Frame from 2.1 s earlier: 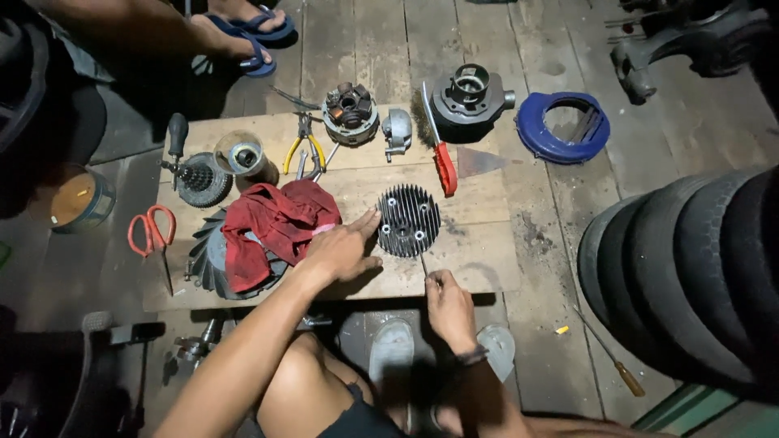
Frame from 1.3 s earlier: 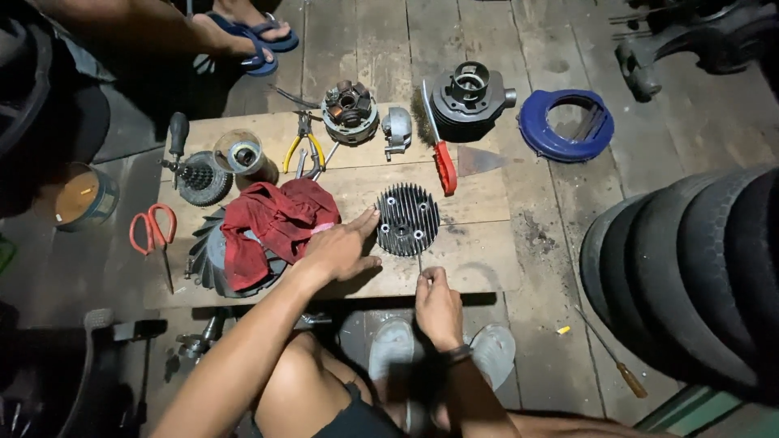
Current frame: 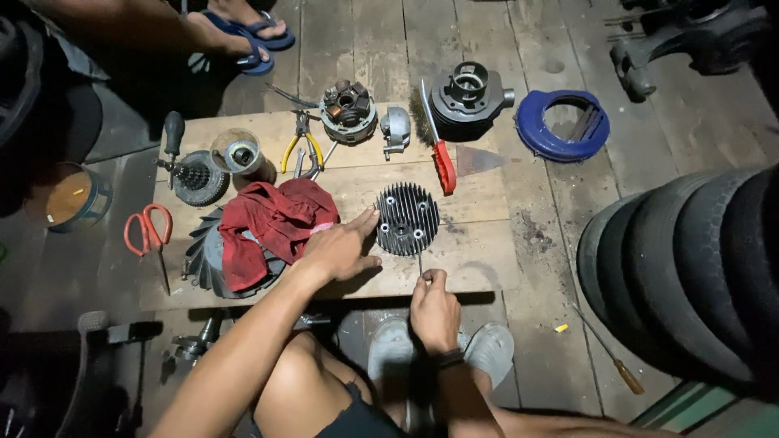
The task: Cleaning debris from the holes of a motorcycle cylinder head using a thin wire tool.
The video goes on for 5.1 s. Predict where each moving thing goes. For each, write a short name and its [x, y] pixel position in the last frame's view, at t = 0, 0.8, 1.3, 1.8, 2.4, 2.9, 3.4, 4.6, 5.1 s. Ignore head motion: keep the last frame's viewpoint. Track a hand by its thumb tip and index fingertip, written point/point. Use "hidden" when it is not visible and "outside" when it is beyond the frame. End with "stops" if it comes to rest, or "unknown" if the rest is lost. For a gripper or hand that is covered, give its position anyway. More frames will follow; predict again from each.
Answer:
right hand: [423, 281]/[427, 279] [429, 281]/[428, 281] [439, 281]/[438, 281] [433, 280]/[431, 279] [430, 284]/[429, 282] [437, 282]/[438, 281] [426, 281]/[430, 279] [430, 268]/[430, 265] [433, 266]/[433, 264]

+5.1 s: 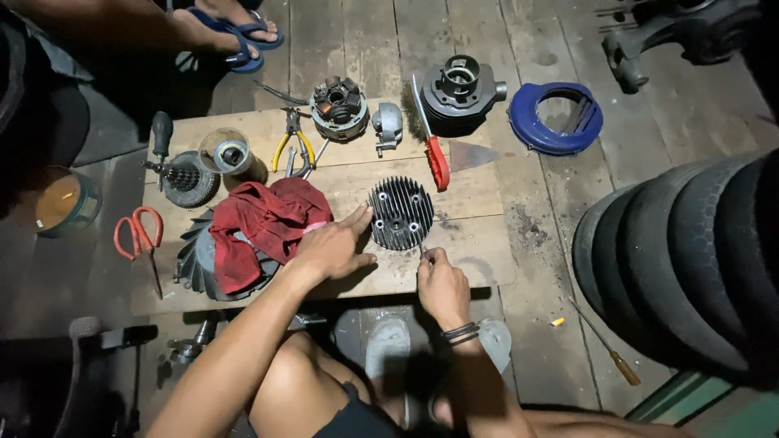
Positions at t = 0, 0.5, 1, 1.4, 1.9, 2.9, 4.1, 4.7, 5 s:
left hand: [374, 262]/[370, 214] [374, 262]/[370, 216] [374, 262]/[370, 216] [374, 262]/[370, 216] [374, 259]/[370, 212] [375, 258]/[368, 211] [385, 248]/[370, 211] [381, 253]/[368, 212] [377, 255]/[368, 212]

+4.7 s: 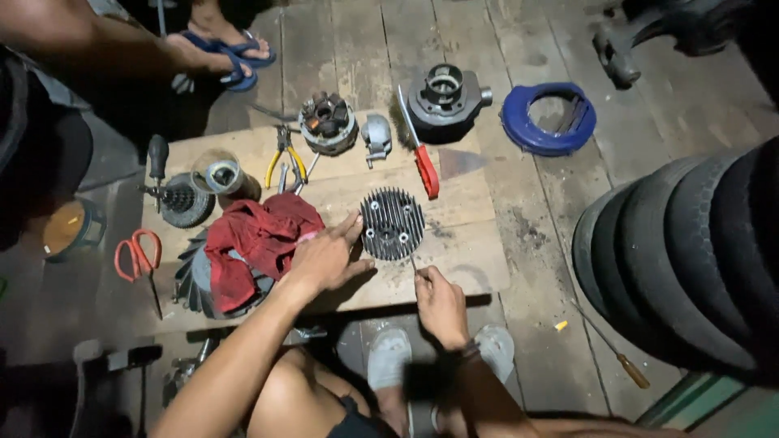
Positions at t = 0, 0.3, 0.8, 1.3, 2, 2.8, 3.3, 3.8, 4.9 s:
thin metal wire tool: [414, 264] [413, 264] [414, 268] [407, 269] [408, 266] [409, 265] [410, 264] [409, 267] [402, 277]
right hand: [421, 280]/[417, 278] [420, 280]/[416, 277] [420, 282]/[417, 280] [415, 282]/[410, 278] [416, 277]/[411, 277] [414, 277]/[411, 275] [415, 274]/[413, 271] [416, 280]/[412, 278] [410, 292]/[408, 293]

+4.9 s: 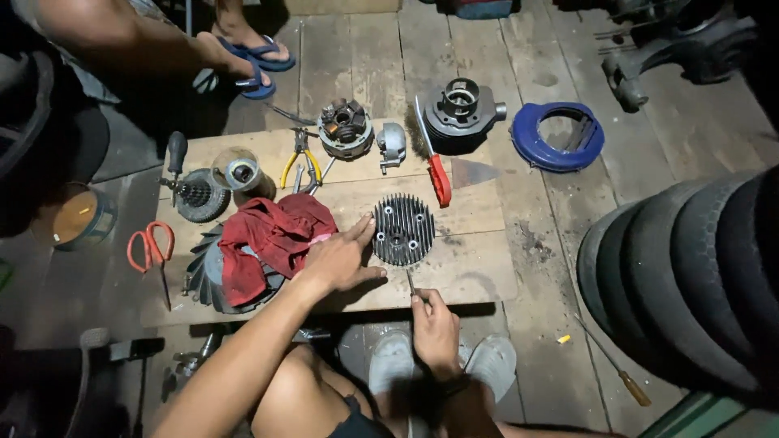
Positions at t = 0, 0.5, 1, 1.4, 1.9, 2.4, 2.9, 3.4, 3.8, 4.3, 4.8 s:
thin metal wire tool: [410, 282] [413, 280] [409, 274] [407, 276] [408, 275] [409, 274] [409, 273] [410, 275] [417, 285] [443, 259] [470, 234]
left hand: [387, 271]/[375, 220] [382, 273]/[373, 226] [385, 264]/[374, 225] [384, 269]/[385, 208] [385, 266]/[384, 211] [386, 265]/[385, 210] [385, 266]/[385, 210] [386, 267]/[385, 211] [386, 265]/[384, 209] [371, 249]/[359, 249] [387, 270]/[377, 267]
right hand: [417, 298]/[415, 299] [420, 293]/[416, 289] [416, 288]/[411, 285] [412, 293]/[409, 290] [411, 291]/[407, 288] [415, 287]/[412, 287] [416, 286]/[410, 283] [416, 289]/[412, 285] [423, 304]/[420, 303] [553, 255]/[548, 227] [497, 252]/[491, 237]

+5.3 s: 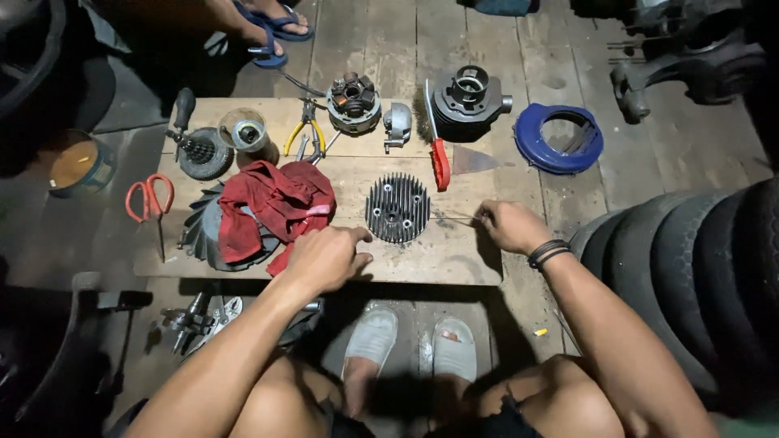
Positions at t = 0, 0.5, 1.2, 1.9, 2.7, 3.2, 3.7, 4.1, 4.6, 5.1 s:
thin metal wire tool: [455, 217] [464, 196] [423, 214] [433, 216] [441, 202] [438, 209] [436, 206] [464, 186] [381, 170] [413, 203]
left hand: [365, 257]/[365, 243] [392, 239]/[394, 232] [407, 227]/[409, 205] [406, 223]/[407, 215] [390, 213]/[391, 208] [393, 214]/[392, 207] [391, 210]/[392, 203] [405, 239]/[398, 241] [392, 206]/[397, 206] [398, 216]/[405, 218]
right hand: [484, 220]/[483, 219] [487, 205]/[478, 208] [454, 216]/[445, 228] [458, 215]/[451, 217] [491, 203]/[488, 187] [481, 212]/[477, 202] [481, 211]/[477, 210] [488, 203]/[481, 198] [427, 231]/[423, 224] [495, 172]/[503, 200]

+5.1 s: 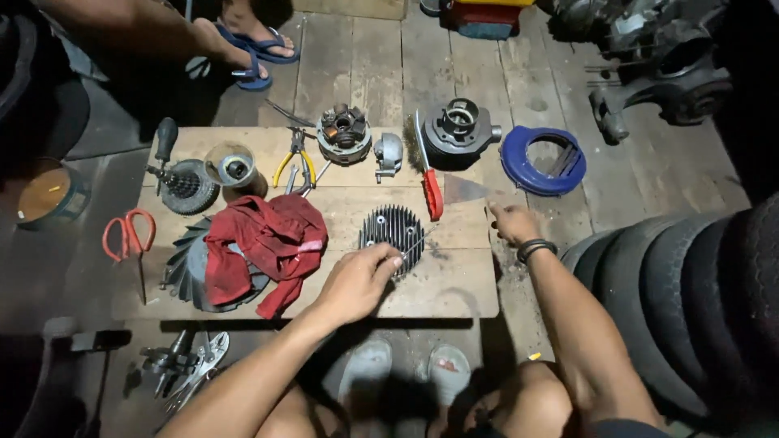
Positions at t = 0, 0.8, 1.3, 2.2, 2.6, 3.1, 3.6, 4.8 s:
thin metal wire tool: [411, 246] [480, 260] [476, 286] stops
triangular metal scraper: [467, 190] [528, 216] [518, 289] [528, 283] [518, 289] [495, 295] stops
left hand: [396, 261]/[403, 261] [462, 271]/[462, 262] [461, 294]/[460, 292] [461, 297]/[463, 296] [463, 296]/[464, 295] [465, 297]/[464, 291] [459, 297]/[461, 293] [460, 298]/[458, 292]
right hand: [488, 204]/[496, 232] [557, 212]/[565, 216] [529, 293]/[534, 292] [527, 283]/[526, 293] [514, 292]/[519, 303] [509, 312]/[496, 283] [511, 303]/[508, 287] [506, 306]/[502, 283]

